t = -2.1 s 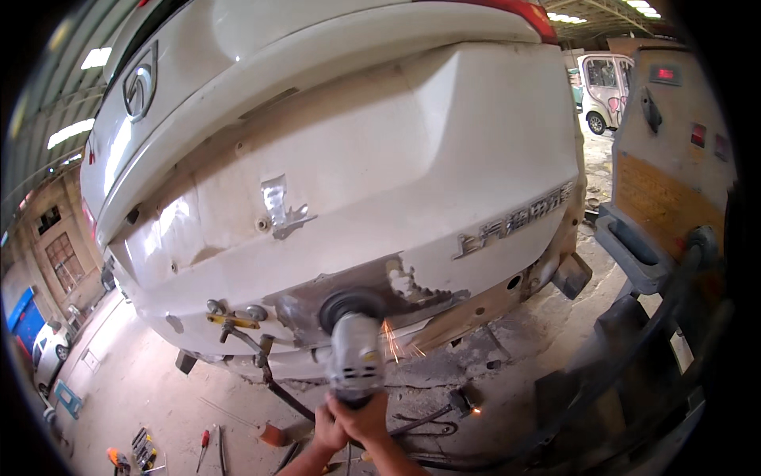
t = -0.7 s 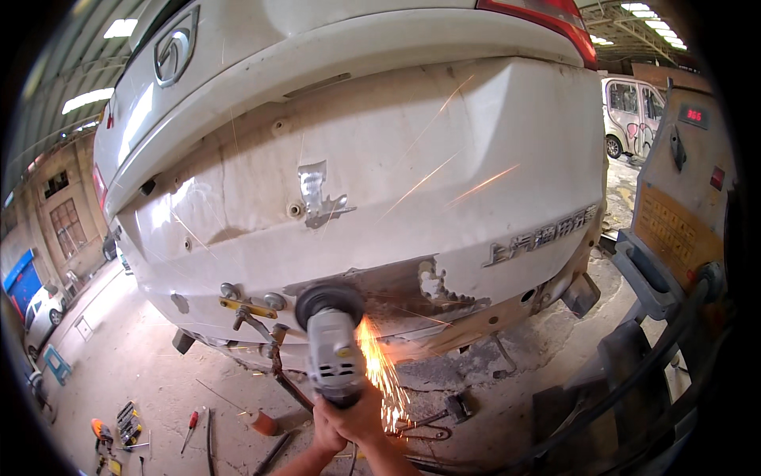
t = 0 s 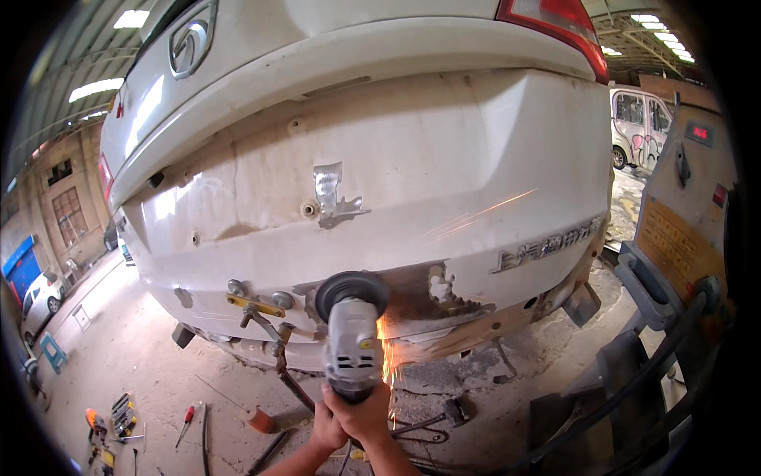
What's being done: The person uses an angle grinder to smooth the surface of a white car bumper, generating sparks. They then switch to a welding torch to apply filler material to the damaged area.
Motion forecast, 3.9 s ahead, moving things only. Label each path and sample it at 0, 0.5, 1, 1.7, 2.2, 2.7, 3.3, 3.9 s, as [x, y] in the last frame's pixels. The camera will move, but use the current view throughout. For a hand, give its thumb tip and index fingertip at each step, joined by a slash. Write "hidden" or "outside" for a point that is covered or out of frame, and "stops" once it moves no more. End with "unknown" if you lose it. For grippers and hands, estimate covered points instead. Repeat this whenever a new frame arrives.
grey angle grinder: [353, 339] [341, 337] [336, 359] [343, 367] [360, 372] [376, 368] [370, 372] [383, 377]
left hand: [349, 404]/[356, 394] [355, 409]/[359, 395] [352, 414]/[354, 403] [358, 411]/[359, 403] [363, 423]/[361, 410] [366, 420]/[366, 413] [367, 424]/[365, 415] [373, 430]/[362, 410]
right hand: [320, 392]/[336, 373] [319, 389]/[336, 370] [327, 400]/[337, 389] [332, 405]/[342, 392] [341, 410]/[349, 397] [349, 411]/[355, 402] [348, 414]/[354, 407] [363, 412]/[371, 401]

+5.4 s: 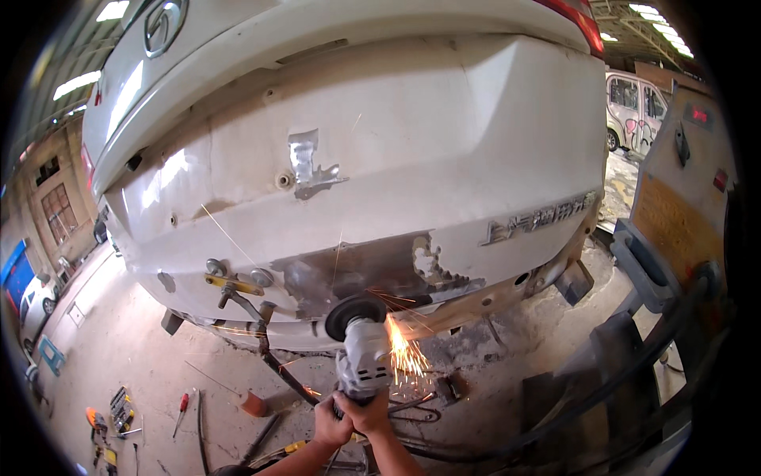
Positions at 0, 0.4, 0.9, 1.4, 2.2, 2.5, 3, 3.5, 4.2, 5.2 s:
grey angle grinder: [364, 351] [330, 359] [335, 354] [342, 350] [361, 355] [364, 351] [322, 354] [317, 355] [317, 345] [332, 326]
left hand: [353, 405]/[351, 398] [348, 410]/[346, 400] [344, 408]/[344, 397] [350, 410]/[348, 398] [352, 410]/[350, 402] [353, 408]/[350, 400] [337, 410]/[338, 399] [338, 407]/[340, 398] [341, 404]/[343, 393] [337, 389]/[343, 383]
right hand: [338, 394]/[344, 381] [319, 402]/[325, 392] [315, 401]/[322, 386] [320, 398]/[327, 384] [332, 401]/[340, 384] [332, 399]/[336, 390] [307, 400]/[314, 386] [310, 400]/[320, 385] [311, 391]/[320, 379] [309, 378]/[320, 367]

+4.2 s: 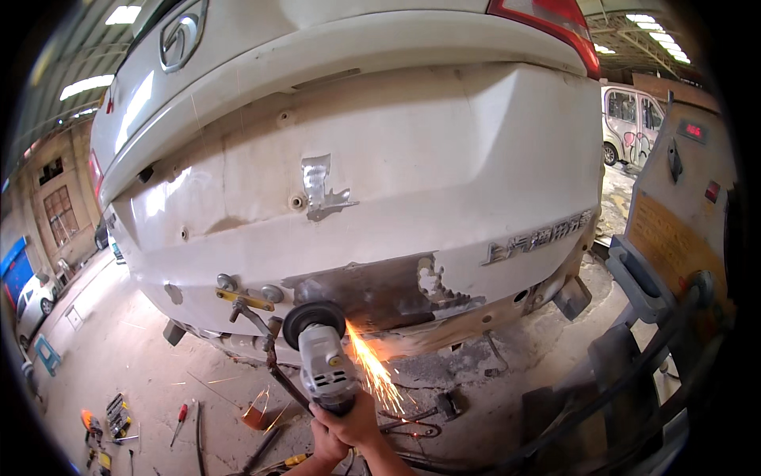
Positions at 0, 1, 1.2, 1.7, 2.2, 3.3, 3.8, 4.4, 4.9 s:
grey angle grinder: [325, 359] [340, 341] [327, 338] [352, 331] [349, 339] [345, 353] [332, 339] [331, 331] [348, 334]
left hand: [347, 416]/[349, 406] [344, 402]/[349, 396] [340, 403]/[348, 395] [343, 399]/[349, 400] [341, 411]/[347, 409] [278, 455]/[315, 456] [258, 425]/[287, 445] [257, 417]/[285, 437] [275, 426]/[305, 440]
right hand: [319, 403]/[327, 392] [318, 390]/[328, 380] [315, 387]/[324, 377] [319, 385]/[331, 372] [317, 393]/[329, 388] [305, 385]/[323, 384] [306, 366]/[321, 374] [312, 359]/[323, 366] [321, 355]/[331, 365]

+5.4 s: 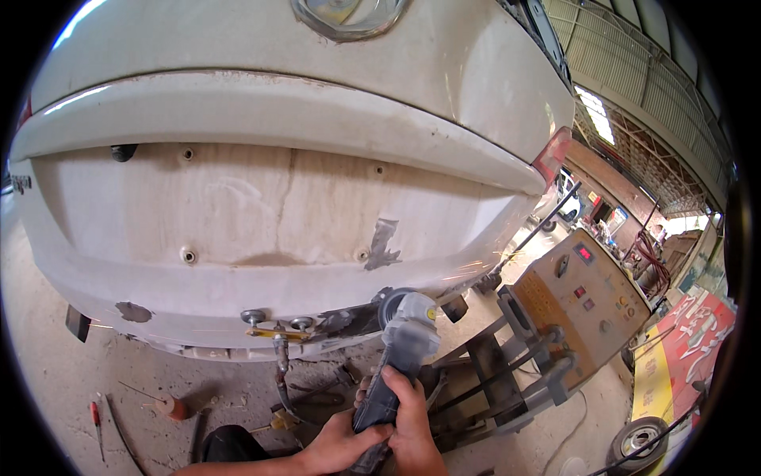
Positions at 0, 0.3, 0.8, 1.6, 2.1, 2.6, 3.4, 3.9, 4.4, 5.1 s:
grey angle grinder: [404, 355] [402, 352] [388, 356] [384, 363] [394, 357] [396, 353] [405, 348] [416, 347] [392, 355] [387, 358]
left hand: [390, 429]/[384, 427] [390, 429]/[384, 428] [377, 437]/[374, 433] [369, 442]/[364, 437] [378, 437]/[373, 434] [380, 433]/[377, 432] [389, 426]/[388, 430] [395, 421]/[389, 423] [381, 437]/[373, 432] [370, 437]/[366, 438]
right hand: [389, 371]/[378, 374] [386, 372]/[375, 375] [369, 380]/[359, 379] [363, 389]/[356, 389] [375, 378]/[366, 378] [376, 375]/[369, 377] [386, 368]/[380, 371] [398, 362]/[389, 368] [374, 379]/[364, 378] [368, 383]/[358, 382]

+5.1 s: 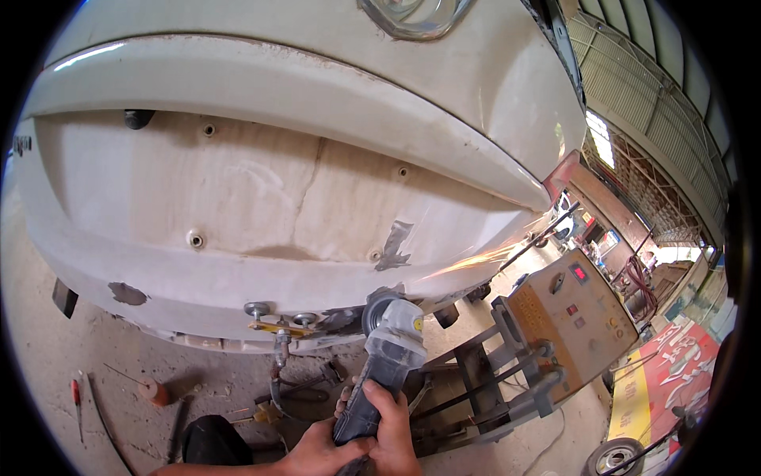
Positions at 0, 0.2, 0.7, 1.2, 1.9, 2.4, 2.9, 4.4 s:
grey angle grinder: [389, 359] [391, 362] [381, 363] [398, 372] [394, 349] [409, 349] [424, 360] [400, 358]
left hand: [368, 438]/[362, 438] [369, 441]/[364, 438] [368, 445]/[362, 443] [377, 446]/[373, 444] [383, 430]/[382, 434] [393, 430]/[386, 438] [402, 436]/[395, 447] [388, 434]/[379, 434]
right hand: [369, 384]/[356, 382] [369, 387]/[355, 384] [358, 393]/[352, 390] [377, 395]/[369, 392] [377, 373]/[369, 377] [382, 370]/[368, 375] [402, 375]/[386, 381] [384, 377]/[373, 378]

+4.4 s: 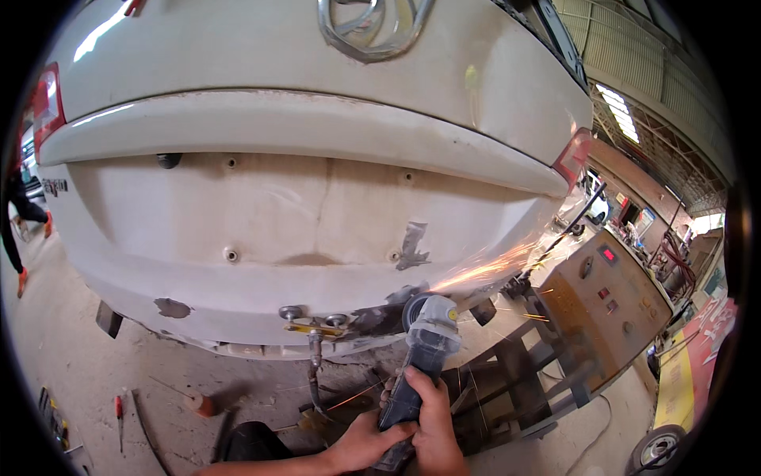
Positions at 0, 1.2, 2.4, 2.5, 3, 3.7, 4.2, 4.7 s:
grey angle grinder: [427, 352] [435, 347] [421, 354] [421, 354] [425, 350] [424, 345] [428, 348] [414, 343]
left hand: [415, 426]/[409, 428] [421, 419]/[411, 417] [415, 429]/[416, 433] [415, 428]/[416, 433] [405, 424]/[404, 425] [400, 422]/[397, 420] [401, 420]/[396, 421] [401, 420]/[393, 415]
right hand: [411, 370]/[402, 374] [421, 366]/[412, 370] [406, 378]/[395, 380] [406, 378]/[396, 380] [404, 370]/[400, 372] [403, 365]/[395, 371] [404, 364]/[398, 367] [392, 368]/[387, 369]

